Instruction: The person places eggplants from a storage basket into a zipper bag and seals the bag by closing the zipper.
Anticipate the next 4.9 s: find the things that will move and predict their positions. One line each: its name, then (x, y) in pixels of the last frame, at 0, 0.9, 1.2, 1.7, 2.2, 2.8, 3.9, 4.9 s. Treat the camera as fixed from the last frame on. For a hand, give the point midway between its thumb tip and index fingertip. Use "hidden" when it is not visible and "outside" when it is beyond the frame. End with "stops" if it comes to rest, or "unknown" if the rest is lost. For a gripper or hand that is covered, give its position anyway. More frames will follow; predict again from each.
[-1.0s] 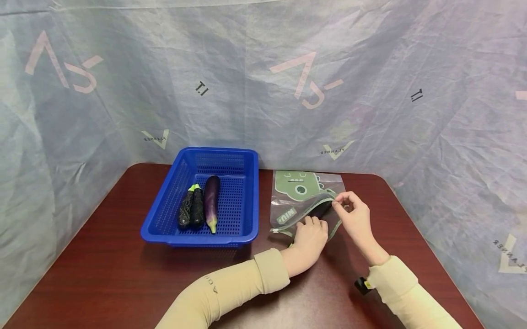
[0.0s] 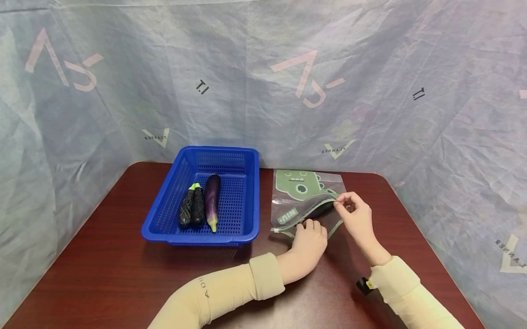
dark eggplant with green stem: (303, 235) (304, 234) (304, 234) (305, 231) (308, 227) (311, 222) (316, 215) (317, 216)
left hand: (320, 234) (299, 249) (299, 251) (300, 250) (305, 245) (310, 240) (323, 233) (325, 238)

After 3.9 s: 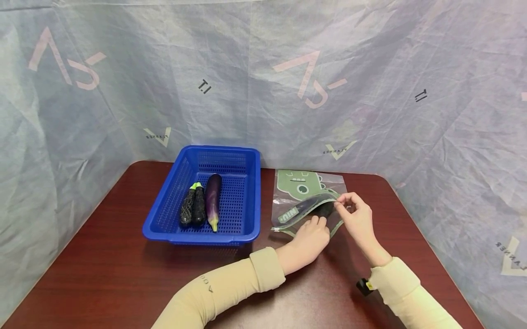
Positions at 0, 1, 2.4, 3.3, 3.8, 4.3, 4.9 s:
left hand: (324, 234) (326, 239) (312, 224) (272, 200) (244, 184) (218, 180) (203, 188)

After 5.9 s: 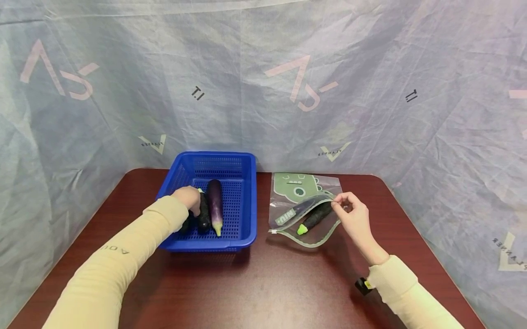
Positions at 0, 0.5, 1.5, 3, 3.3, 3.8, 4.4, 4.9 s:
wrinkled dark eggplant with green stem: (186, 215) (190, 213) (189, 209) (186, 200) (186, 194) (188, 188) (190, 182) (195, 178)
left hand: (193, 210) (196, 210) (195, 202) (190, 191) (192, 184) (196, 179) (199, 178) (207, 174)

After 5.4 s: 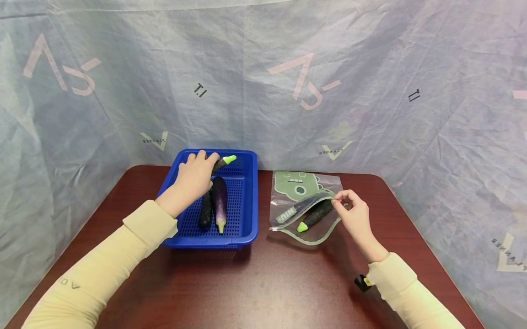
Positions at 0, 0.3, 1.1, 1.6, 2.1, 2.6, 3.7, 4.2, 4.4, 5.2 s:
wrinkled dark eggplant with green stem: (207, 174) (214, 173) (237, 177) (254, 183) (271, 194) (284, 202) (295, 225) (299, 228) (300, 228) (304, 233)
left hand: (216, 169) (222, 170) (244, 174) (261, 182) (277, 193) (288, 200) (304, 221) (310, 225) (312, 226) (317, 229)

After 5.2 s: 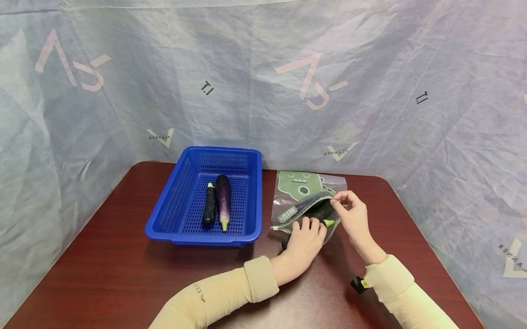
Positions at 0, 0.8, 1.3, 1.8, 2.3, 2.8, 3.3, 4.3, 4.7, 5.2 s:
wrinkled dark eggplant with green stem: (307, 233) (305, 234) (304, 235) (304, 235) (305, 236) (305, 236) (306, 235) (313, 230) (314, 227) (316, 225)
left hand: (321, 229) (319, 231) (317, 235) (314, 242) (306, 253) (304, 250) (306, 246) (317, 239) (319, 238) (321, 237)

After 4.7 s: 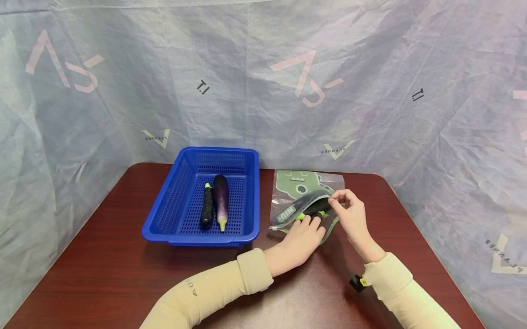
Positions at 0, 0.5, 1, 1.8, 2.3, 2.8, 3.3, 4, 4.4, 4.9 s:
left hand: (317, 237) (319, 235) (321, 233) (319, 234) (319, 236) (318, 230) (304, 215) (270, 191) (249, 179) (229, 174)

